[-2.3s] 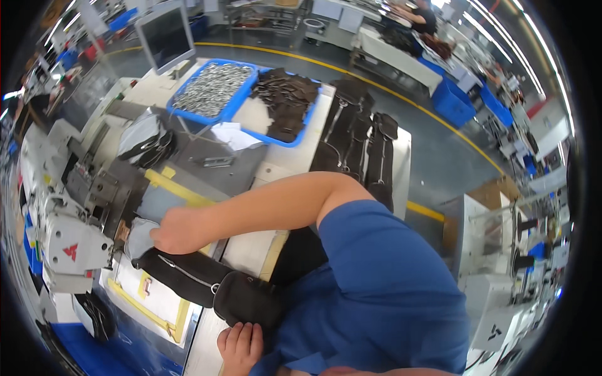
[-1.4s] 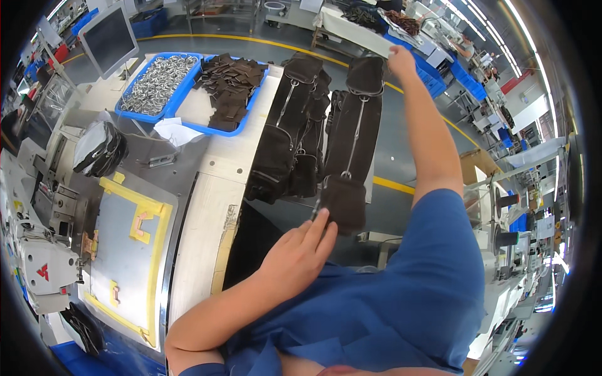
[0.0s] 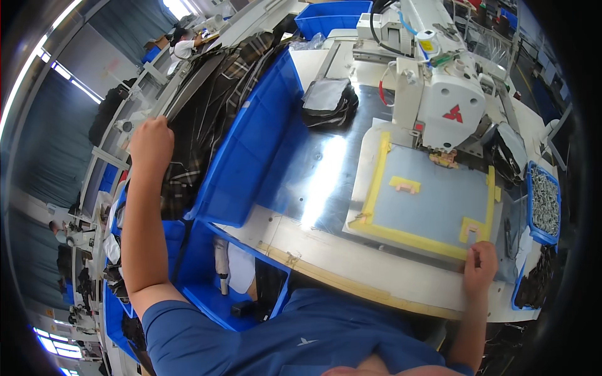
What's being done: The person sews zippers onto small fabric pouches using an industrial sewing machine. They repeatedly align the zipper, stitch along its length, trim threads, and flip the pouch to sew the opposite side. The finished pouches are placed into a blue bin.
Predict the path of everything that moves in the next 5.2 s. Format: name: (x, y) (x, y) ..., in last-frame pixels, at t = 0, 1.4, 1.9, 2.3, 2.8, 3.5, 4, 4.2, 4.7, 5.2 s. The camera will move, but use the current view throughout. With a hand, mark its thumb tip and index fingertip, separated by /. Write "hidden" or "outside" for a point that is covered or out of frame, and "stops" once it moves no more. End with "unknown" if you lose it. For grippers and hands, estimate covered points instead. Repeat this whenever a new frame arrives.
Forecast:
long dark zippered panel with plaid fabric: (188, 118) (426, 206) (426, 209) (425, 205) (427, 215) (445, 220) (438, 222) (439, 215) (438, 210) (432, 211)
left hand: (166, 130)/(161, 122) (434, 185)/(441, 175) (433, 187)/(440, 178) (432, 182)/(437, 173) (431, 203)/(444, 188) (430, 234)/(437, 225) (427, 237)/(439, 220) (423, 217)/(435, 197) (417, 229)/(432, 230) (411, 226)/(426, 229)
right hand: (475, 250)/(474, 249) (431, 226)/(444, 197) (433, 222)/(439, 216) (490, 203)/(497, 193) (490, 167)/(460, 184) (475, 194)/(467, 167) (446, 213)/(445, 200) (440, 220)/(444, 210) (441, 216)/(443, 193) (430, 213)/(435, 194)

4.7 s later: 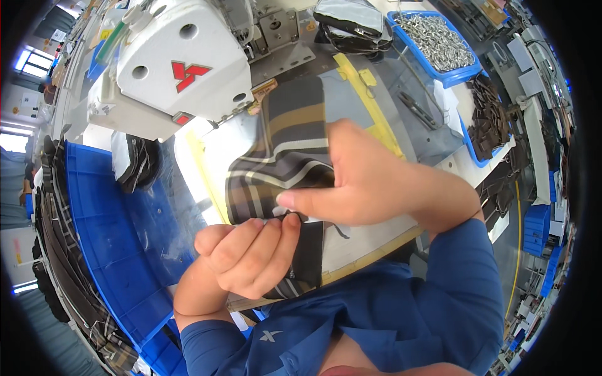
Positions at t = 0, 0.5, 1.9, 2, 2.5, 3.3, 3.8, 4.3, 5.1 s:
long dark zippered panel with plaid fabric: (282, 193) (278, 197) (265, 226) (262, 227) (265, 241) (267, 238) (261, 227) (278, 215) (318, 188)
left hand: (278, 229)/(293, 222) (266, 236)/(283, 230) (269, 241)/(269, 254) (263, 238)/(262, 249) (271, 300)/(234, 247) (260, 249)/(260, 246) (274, 252)/(269, 256) (286, 255)/(278, 234) (302, 179)/(280, 128)
right hand: (287, 205)/(272, 168) (278, 200)/(270, 169) (303, 237)/(285, 229) (310, 238)/(289, 228) (312, 244)/(302, 234) (308, 253)/(298, 244) (315, 250)/(303, 243) (314, 239)/(303, 236) (286, 109)/(294, 103)

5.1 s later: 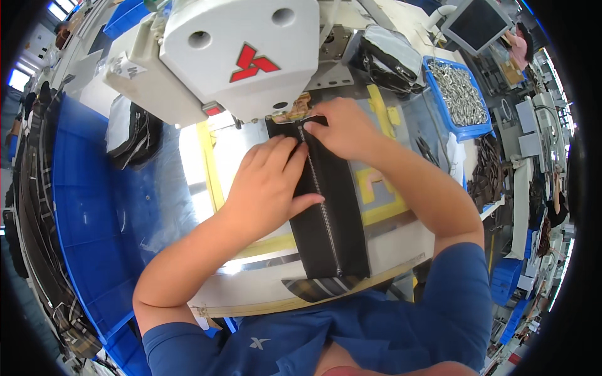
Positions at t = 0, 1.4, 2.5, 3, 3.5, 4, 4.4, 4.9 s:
long dark zippered panel with plaid fabric: (323, 211) (321, 203) (320, 206) (314, 204) (312, 205) (322, 202) (323, 202) (324, 197)
small brown fabric tab: hidden hidden hidden hidden (470, 199) (373, 144) (309, 136) (304, 139)
left hand: (309, 199)/(302, 143) (311, 209)/(301, 148) (307, 207)/(298, 149) (296, 194)/(301, 151) (297, 189)/(299, 149) (312, 202)/(314, 166) (317, 206)/(318, 172) (317, 216)/(315, 173)
right hand: (309, 124)/(316, 120) (315, 166)/(311, 146) (308, 172)/(310, 151) (471, 143)/(474, 153) (465, 208)/(472, 202) (380, 138)/(378, 138) (319, 143)/(313, 133) (316, 148)/(309, 134)

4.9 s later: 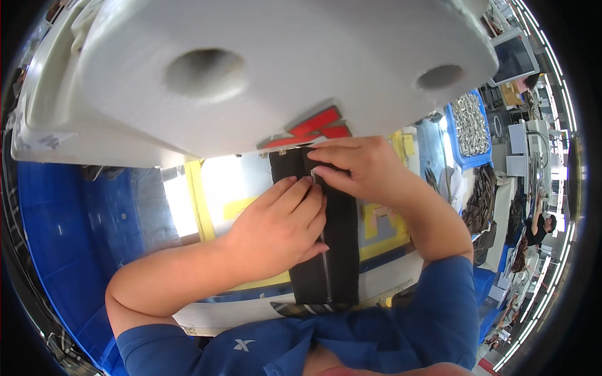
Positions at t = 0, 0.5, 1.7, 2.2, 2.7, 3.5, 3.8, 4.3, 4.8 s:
long dark zippered panel with plaid fabric: (327, 230) (323, 230) (303, 232) (303, 231) (303, 231) (300, 234) (299, 235) (314, 227) (319, 224)
small brown fabric tab: (311, 161) (313, 160) (291, 154) (290, 154) hidden hidden hidden hidden hidden
left hand: (317, 248)/(321, 203) (314, 226)/(310, 175) (298, 216)/(280, 168) (298, 218)/(280, 168) (300, 219)/(283, 168) (299, 220)/(279, 175) (298, 220)/(278, 175) (300, 213)/(295, 164) (307, 207)/(300, 168)
right hand: (323, 173)/(317, 157) (323, 173)/(317, 156) (313, 180)/(316, 166) (313, 180)/(313, 163) (311, 183)/(309, 165) (311, 183)/(302, 160) (309, 186)/(299, 161) (337, 178)/(331, 161) (453, 130)/(453, 123)

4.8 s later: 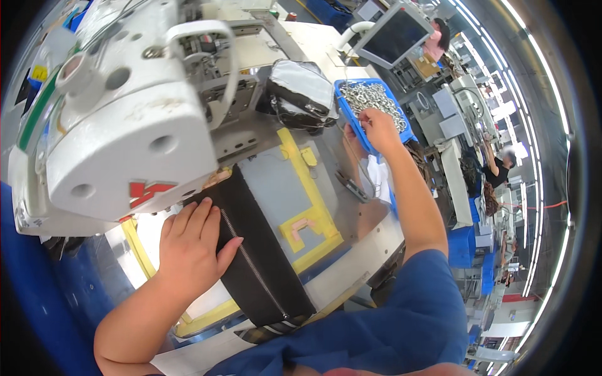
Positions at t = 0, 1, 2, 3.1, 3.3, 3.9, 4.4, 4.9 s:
long dark zippered panel with plaid fabric: (247, 254) (252, 259) (251, 256) (250, 258) (247, 257) (231, 265) stops
silver metal D-ring: (363, 119) (219, 200) (228, 193) (220, 194) (220, 194) hidden hidden hidden
left hand: (233, 242)/(215, 211) (241, 253)/(223, 210) (238, 245)/(221, 203) (221, 234)/(217, 205) (222, 233)/(214, 206) (211, 242)/(194, 209) (216, 246)/(196, 209) (226, 244)/(193, 201)
right hand: (364, 125)/(362, 119) (241, 205)/(221, 201) (237, 193)/(228, 186) (231, 202)/(225, 189) (229, 201)/(224, 189) (220, 208)/(213, 199) (224, 212)/(215, 198) (224, 216)/(208, 195)

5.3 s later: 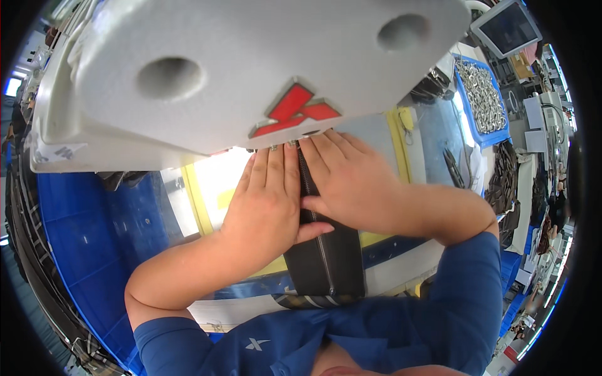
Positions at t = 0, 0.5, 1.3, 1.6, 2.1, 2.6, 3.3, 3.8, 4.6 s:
long dark zippered panel with plaid fabric: (321, 230) (322, 224) (321, 225) (318, 227) (318, 227) (314, 215) (321, 219) stops
small zippered pouch with pale lining: hidden hidden hidden hidden hidden (88, 165) (315, 245) (327, 233) (319, 239)
left hand: (323, 228)/(287, 148) (322, 228)/(284, 145) (320, 223)/(287, 142) (315, 222)/(284, 142) (314, 219)/(288, 142) (112, 173)/(108, 163) (288, 196)/(287, 166) (278, 195)/(277, 184) (290, 210)/(288, 200)
right hand: (308, 199)/(308, 141) (309, 197)/(307, 139) (305, 196)/(308, 135) (301, 197)/(303, 136) (300, 196)/(304, 137) (298, 193)/(303, 131) (334, 206)/(308, 174) (324, 196)/(324, 184) (321, 207)/(321, 194)

